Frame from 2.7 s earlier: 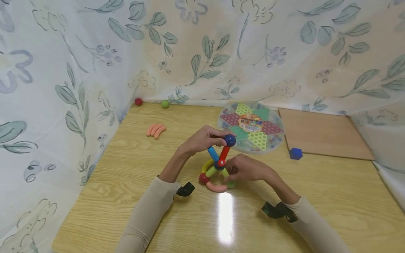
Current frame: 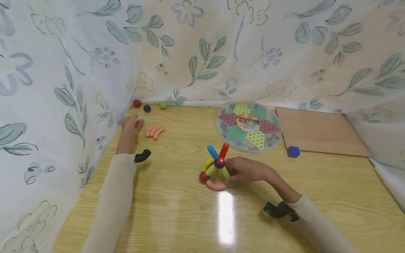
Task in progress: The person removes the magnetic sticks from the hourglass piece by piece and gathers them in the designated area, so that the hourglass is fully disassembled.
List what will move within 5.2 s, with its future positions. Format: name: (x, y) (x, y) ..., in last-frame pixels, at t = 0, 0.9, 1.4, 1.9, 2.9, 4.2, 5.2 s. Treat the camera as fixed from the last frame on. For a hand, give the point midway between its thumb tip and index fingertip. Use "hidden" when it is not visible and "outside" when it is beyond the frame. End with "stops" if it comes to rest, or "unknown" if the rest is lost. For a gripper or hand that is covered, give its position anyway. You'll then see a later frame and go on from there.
dark blue magnetic ball: (147, 109) (147, 109) (147, 109) (152, 114) (157, 118) (156, 123) (156, 123)
blue magnetic stick: (213, 152) (213, 152) (213, 152) (213, 152) (213, 152) (213, 149) (196, 125)
left hand: (139, 115) (216, 156) (214, 154) unknown
right hand: (228, 181) (234, 176) (237, 179) (237, 179) (238, 179) (234, 176) (235, 176)

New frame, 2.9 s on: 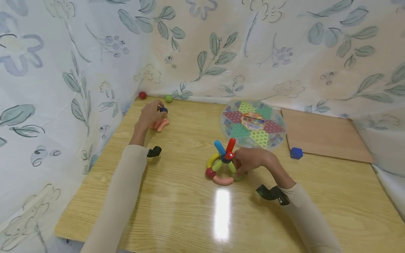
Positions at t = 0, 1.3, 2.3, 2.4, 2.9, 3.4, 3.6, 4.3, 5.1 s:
blue magnetic stick: (220, 148) (219, 144) (204, 120) (197, 116) (190, 123) (190, 125) stops
left hand: (165, 108) (222, 147) (206, 118) (200, 115) (192, 122) (191, 120) (196, 119) (232, 146) (233, 146)

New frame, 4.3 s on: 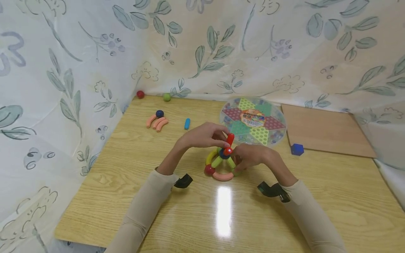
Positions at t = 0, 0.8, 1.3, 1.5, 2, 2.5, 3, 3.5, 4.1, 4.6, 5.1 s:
red magnetic stick: (230, 140) (230, 140) (211, 118) (195, 117) (192, 124) stops
red magnetic stick: (228, 151) (228, 151) (228, 151) (228, 151) (228, 151) (228, 151) (228, 151) (228, 151) (230, 150) (229, 146) (220, 123)
left hand: (231, 143) (233, 143) (214, 119) (199, 117) (193, 121) (193, 121) (194, 118) (226, 141) (232, 153) (230, 149) (221, 124)

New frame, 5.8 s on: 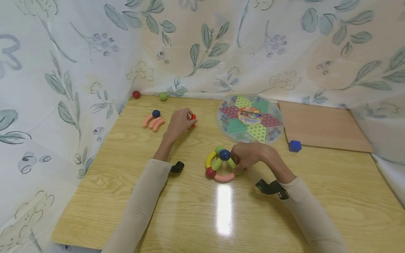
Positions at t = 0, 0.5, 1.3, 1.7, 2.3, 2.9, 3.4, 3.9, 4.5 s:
dark blue magnetic ball: (225, 155) (225, 155) (225, 155) (225, 155) (226, 151) (227, 152) (226, 148) (221, 137) (154, 103)
left hand: (197, 118) (195, 118) (196, 117) (226, 134) (230, 160) (228, 161) (227, 156) (229, 141) (161, 99)

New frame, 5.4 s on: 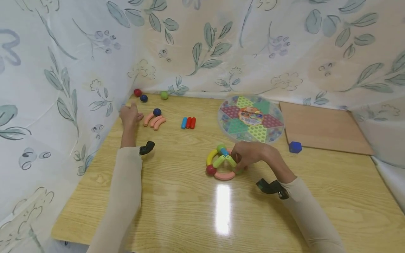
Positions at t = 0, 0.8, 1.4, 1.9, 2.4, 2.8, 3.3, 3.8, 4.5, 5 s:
blue magnetic stick: (225, 152) (225, 152) (225, 152) (225, 152) (225, 152) (225, 152) (225, 152) (225, 152) (225, 149) (209, 120)
left hand: (134, 104) (149, 110) (148, 119) (152, 118) (154, 118) (157, 116) (212, 138) (227, 155) (226, 154) (213, 123)

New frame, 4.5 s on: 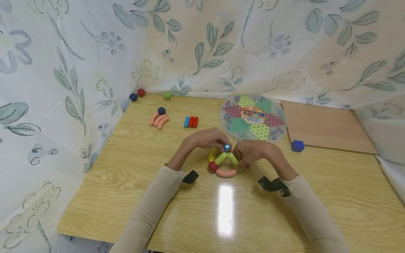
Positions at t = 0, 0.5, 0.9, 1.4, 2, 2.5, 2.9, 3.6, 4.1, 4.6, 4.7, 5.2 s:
blue magnetic stick: (227, 148) (212, 119) (202, 119) (199, 121) stops
light green magnetic stick: (221, 159) (221, 159) (221, 159) (221, 159) (221, 159) (223, 156) (221, 156) (205, 114) (203, 119) stops
left hand: (229, 152) (216, 121) (206, 120) (203, 117) (217, 139) (219, 163) (219, 163) (207, 119) (203, 124) (204, 119) (205, 119) (225, 144)

